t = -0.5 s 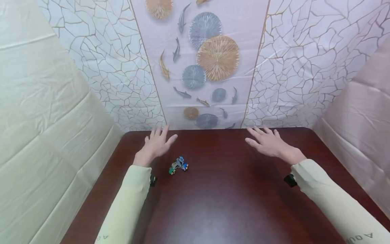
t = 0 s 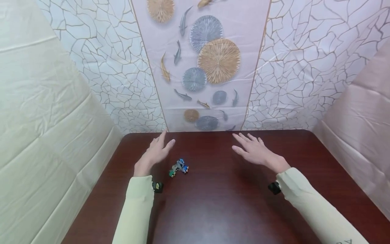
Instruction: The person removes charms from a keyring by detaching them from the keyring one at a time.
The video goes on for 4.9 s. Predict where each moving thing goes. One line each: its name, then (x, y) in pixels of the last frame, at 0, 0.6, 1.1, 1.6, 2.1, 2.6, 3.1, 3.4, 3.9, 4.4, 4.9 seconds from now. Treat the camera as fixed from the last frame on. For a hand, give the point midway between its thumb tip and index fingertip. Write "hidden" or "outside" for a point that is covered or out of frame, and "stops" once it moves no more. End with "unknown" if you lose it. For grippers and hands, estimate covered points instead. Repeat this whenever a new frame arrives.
left hand: (174, 134) (176, 144) (179, 152) (180, 162) (181, 164) (181, 165) (181, 167) (181, 168) (183, 164) (185, 162) (188, 160)
right hand: (237, 140) (217, 147) (203, 155) (193, 163) (188, 168) (187, 169) (187, 170) (187, 172) (189, 171) (191, 170) (189, 165)

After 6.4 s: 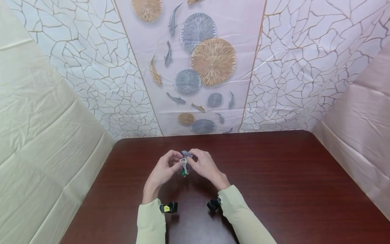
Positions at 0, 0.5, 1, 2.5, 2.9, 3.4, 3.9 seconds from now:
keyring with colorful charms: (184, 167) (185, 164) (185, 161) (197, 164) (202, 168) (204, 167) (209, 168)
blue shark charm: (187, 154) (189, 152) (192, 154) (213, 155) (219, 157) (221, 155) (223, 153)
left hand: (187, 160) (186, 157) (187, 154) (199, 154) (204, 160) (208, 163) (212, 162)
right hand: (191, 157) (193, 156) (196, 158) (206, 157) (211, 157) (213, 156) (214, 153)

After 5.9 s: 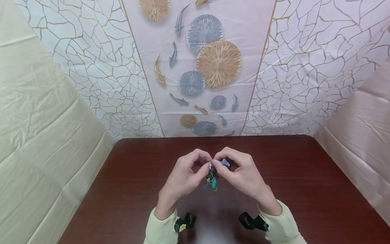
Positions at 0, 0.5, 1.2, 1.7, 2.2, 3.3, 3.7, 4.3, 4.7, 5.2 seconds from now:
right hand: (218, 163) (215, 167) (214, 170) (217, 171) (219, 172) (217, 170) (216, 170) (216, 171) stops

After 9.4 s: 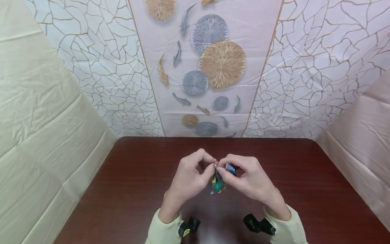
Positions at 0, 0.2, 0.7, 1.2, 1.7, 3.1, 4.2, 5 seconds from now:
keyring with colorful charms: (217, 181) (216, 177) (215, 179) (215, 181) (217, 176) (215, 180) (203, 170) (204, 172)
blue shark charm: (230, 168) (231, 168) (230, 167) (230, 168) (232, 167) (232, 167) (241, 167) (262, 164)
left hand: (218, 163) (219, 164) (217, 163) (216, 165) (219, 163) (217, 164) (204, 156) (206, 158)
right hand: (222, 170) (223, 170) (222, 169) (222, 170) (224, 170) (223, 170) (234, 170) (256, 166)

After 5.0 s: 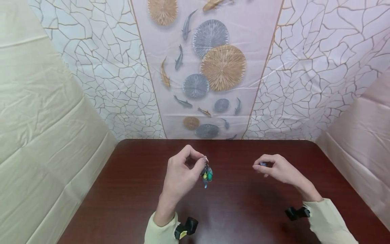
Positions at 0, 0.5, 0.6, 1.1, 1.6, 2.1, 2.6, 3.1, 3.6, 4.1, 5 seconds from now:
blue shark charm: (263, 165) (269, 174) (271, 176) (275, 178) (278, 179) stops
right hand: (257, 167) (268, 169) (269, 169) (275, 172) (279, 173) (278, 169) (273, 163) (263, 161) (252, 160) (244, 164) (217, 169)

